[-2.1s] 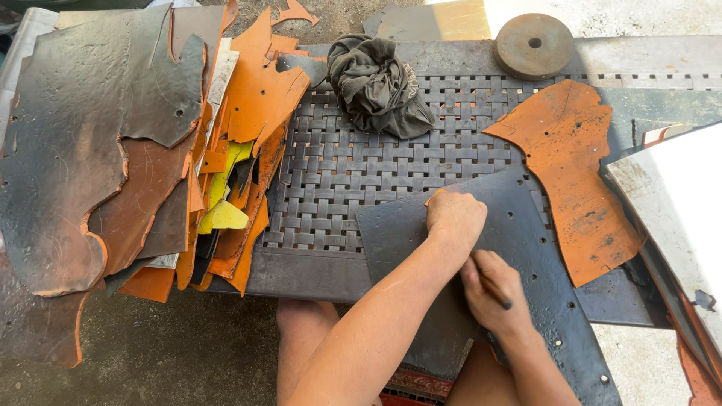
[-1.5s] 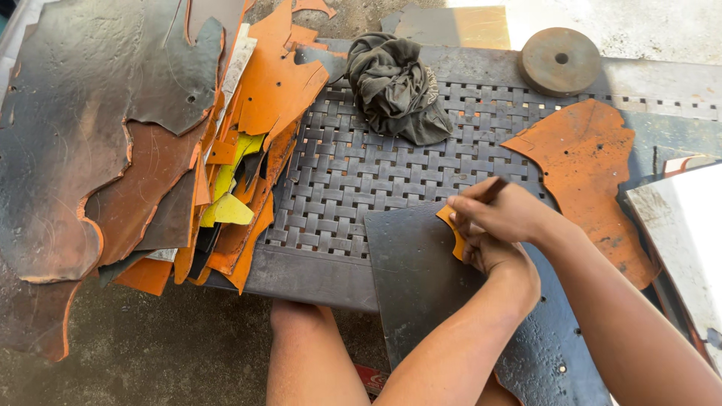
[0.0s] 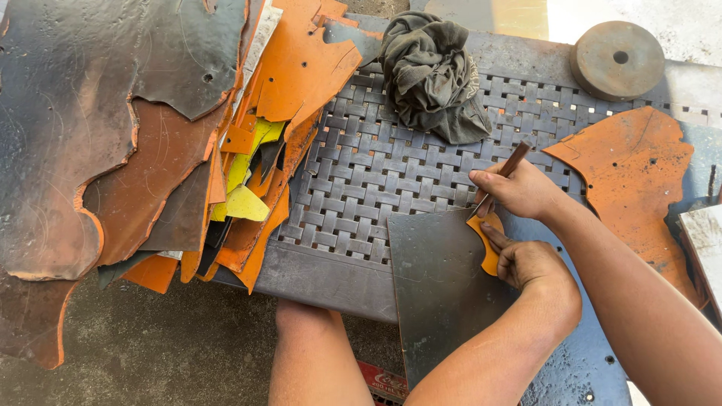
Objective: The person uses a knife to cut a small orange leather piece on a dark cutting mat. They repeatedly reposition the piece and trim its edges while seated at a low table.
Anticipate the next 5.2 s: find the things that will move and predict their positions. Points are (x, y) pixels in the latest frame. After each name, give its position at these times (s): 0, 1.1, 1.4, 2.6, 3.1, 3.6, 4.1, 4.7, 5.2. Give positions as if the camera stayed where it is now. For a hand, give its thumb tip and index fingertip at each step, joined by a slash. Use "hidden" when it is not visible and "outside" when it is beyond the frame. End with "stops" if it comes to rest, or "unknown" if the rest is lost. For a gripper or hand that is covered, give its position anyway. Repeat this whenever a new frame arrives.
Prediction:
small curved orange template piece: (489, 239) (410, 264) (418, 288) (517, 221) stops
dark sheet with holes along its edge: (496, 310) (476, 287) (474, 287) (468, 285) stops
wooden-handled knife: (500, 178) outside outside (540, 270) stops
left hand: (508, 271)/(498, 262) (402, 295)/(393, 276) (398, 284)/(404, 266) (505, 232)/(506, 213) (506, 233)/(507, 210) (505, 232)/(503, 211) (480, 229)/(505, 206) stops
right hand: (473, 177)/(479, 200) (543, 390)/(577, 383) (583, 390)/(588, 374) (511, 258)/(522, 233) stops

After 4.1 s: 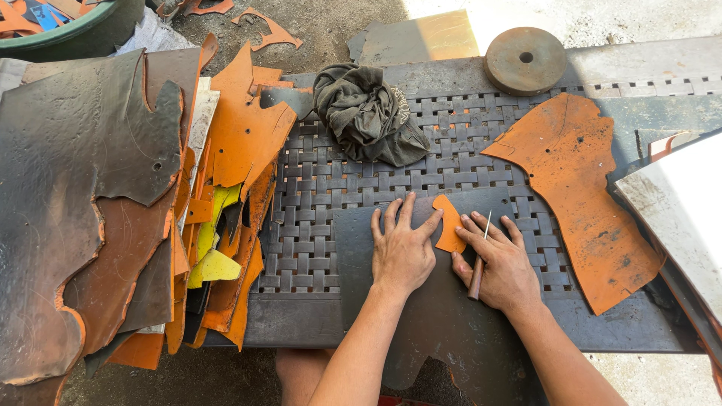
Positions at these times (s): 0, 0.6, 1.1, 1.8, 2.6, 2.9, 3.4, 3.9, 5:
small curved orange template piece: (450, 223) (450, 223) (449, 224) (454, 220) (457, 219) (455, 219) (460, 236) hidden (434, 236)
wooden-handled knife: (479, 259) (480, 259) (480, 261) (497, 242) (491, 193) (501, 237) (506, 280) (480, 286) (434, 199)
left hand: (423, 237)/(440, 212) (422, 236)/(442, 213) (422, 238)/(441, 214) (439, 241)/(445, 215) (441, 241)/(445, 221) (444, 242)/(443, 228) (448, 236)/(448, 231) (453, 233)/(454, 227) (475, 250)/(468, 250)
right hand: (453, 256)/(459, 230) (455, 256)/(460, 229) (454, 256)/(459, 230) (476, 229)/(472, 219) (471, 180)/(462, 193) (481, 221)/(480, 234) (485, 255)/(467, 263) (455, 260)/(454, 270) (413, 206)/(434, 216)

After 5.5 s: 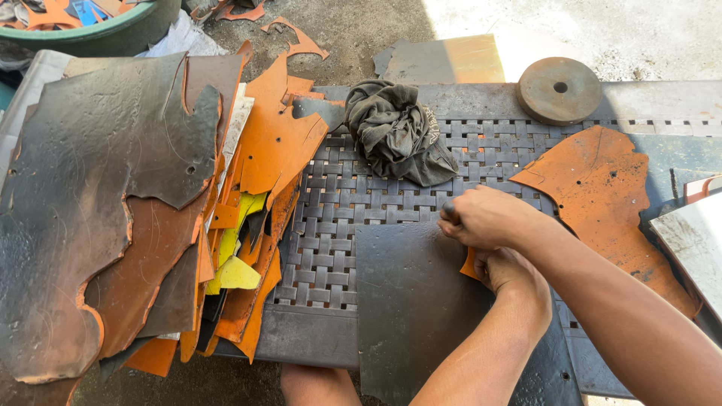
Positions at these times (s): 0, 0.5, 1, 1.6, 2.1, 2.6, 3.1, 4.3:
small curved orange template piece: (470, 262) (473, 247) (476, 249) (478, 248) (478, 240) (420, 329) (425, 343) (514, 249)
dark sheet with holes along its edge: (460, 320) (460, 320) (460, 320) (460, 320) (460, 320) (449, 309) (445, 314) (447, 324)
wooden-handled knife: (450, 218) (468, 189) (469, 183) (466, 183) (567, 195) (530, 333) (467, 332) (556, 291)
left hand: (511, 281)/(499, 279) (513, 278)/(496, 277) (508, 286)/(493, 278) (502, 283)/(493, 286) (510, 291)/(503, 284) (422, 357)/(398, 326) (402, 342)/(408, 326) (514, 280)/(488, 242)
right hand: (444, 228)/(457, 228) (444, 187)/(466, 203) (448, 185)/(464, 205) (446, 186)/(464, 204) (539, 182)/(536, 201) (514, 326)/(523, 312) (456, 328)/(446, 295) (529, 288)/(529, 266)

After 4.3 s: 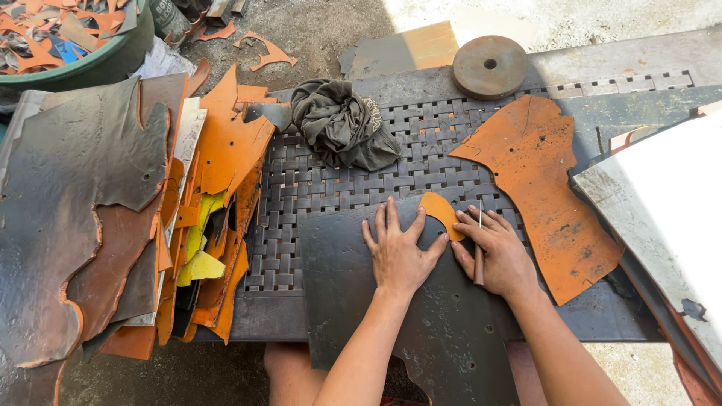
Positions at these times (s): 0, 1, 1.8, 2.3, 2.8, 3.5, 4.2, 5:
small curved orange template piece: (442, 213) (432, 213) (432, 209) (438, 211) (434, 205) (440, 209) (459, 230) (429, 214)
wooden-handled knife: (479, 246) (477, 246) (479, 245) (489, 178) (453, 155) (501, 245) (485, 274) (436, 188)
left hand: (445, 241)/(421, 210) (433, 240)/(424, 217) (447, 238)/(425, 215) (441, 236)/(435, 215) (438, 241)/(435, 211) (441, 227)/(438, 222) (452, 216)/(452, 212) (460, 237)/(453, 233)
right hand: (456, 246)/(457, 227) (450, 245)/(452, 229) (454, 246)/(455, 229) (465, 164)/(454, 171) (429, 156)/(436, 177) (474, 226)/(477, 244) (467, 250)/(458, 247) (412, 196)/(435, 207)

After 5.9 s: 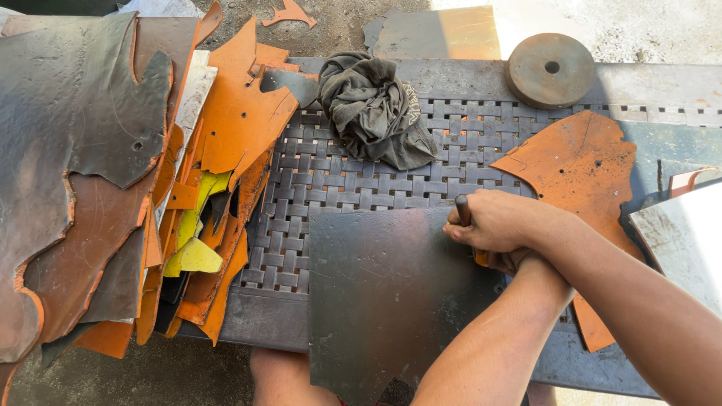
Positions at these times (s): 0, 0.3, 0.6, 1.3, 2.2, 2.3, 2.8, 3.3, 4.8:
small curved orange template piece: (481, 255) (479, 260) (470, 243) (460, 237) (490, 244) (486, 241) (362, 336) (331, 318) (356, 302)
dark sheet with holes along its edge: (412, 310) (412, 310) (412, 310) (412, 310) (422, 311) (416, 307) (429, 307) (445, 276) (460, 281)
wooden-handled knife: (465, 218) (450, 240) (460, 204) (448, 184) outside outside outside (530, 399) (425, 345)
left hand: (494, 266)/(482, 256) (493, 263)/(480, 251) (494, 261)/(481, 249) (495, 258)/(481, 245) (482, 319)/(451, 289) (506, 290)/(480, 230) (372, 370)/(373, 311) (353, 325)/(316, 303) (354, 328)/(338, 283)
right hand: (448, 232)/(469, 235) (427, 250)/(447, 239) (424, 216)/(452, 215) (423, 185)/(442, 204) outside/(499, 405) outside outside (474, 403)/(539, 357) (394, 361)/(405, 324)

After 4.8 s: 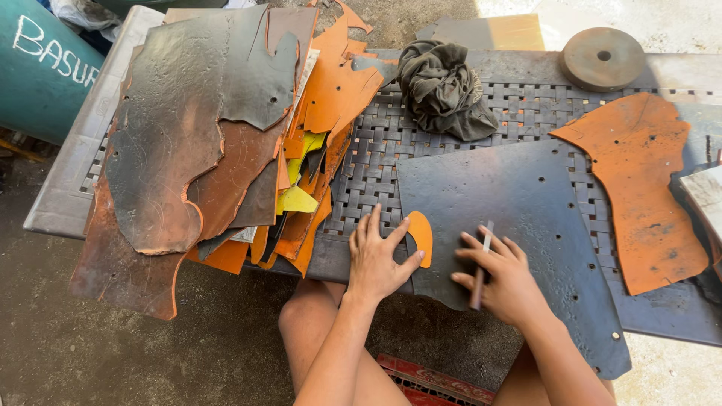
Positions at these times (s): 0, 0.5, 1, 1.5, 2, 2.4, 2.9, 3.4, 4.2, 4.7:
wooden-handled knife: (481, 268) (446, 253) (445, 253) (445, 252) (445, 251) (444, 252) (444, 253) (445, 254) (464, 185) (459, 190)
left hand: (421, 254)/(407, 220) (417, 248)/(418, 224) (415, 246)/(417, 225) (400, 245)/(416, 221) (398, 245)/(417, 222) (398, 245)/(417, 223) (415, 248)/(416, 224) (420, 253)/(418, 225) (408, 248)/(422, 227) (412, 242)/(421, 223)
right hand: (455, 281)/(463, 253) (417, 272)/(430, 236) (416, 271)/(428, 236) (417, 270)/(429, 235) (416, 267)/(428, 236) (416, 268)/(427, 235) (416, 269)/(428, 236) (416, 270)/(430, 238) (452, 172)/(442, 197) (441, 182)/(437, 201)

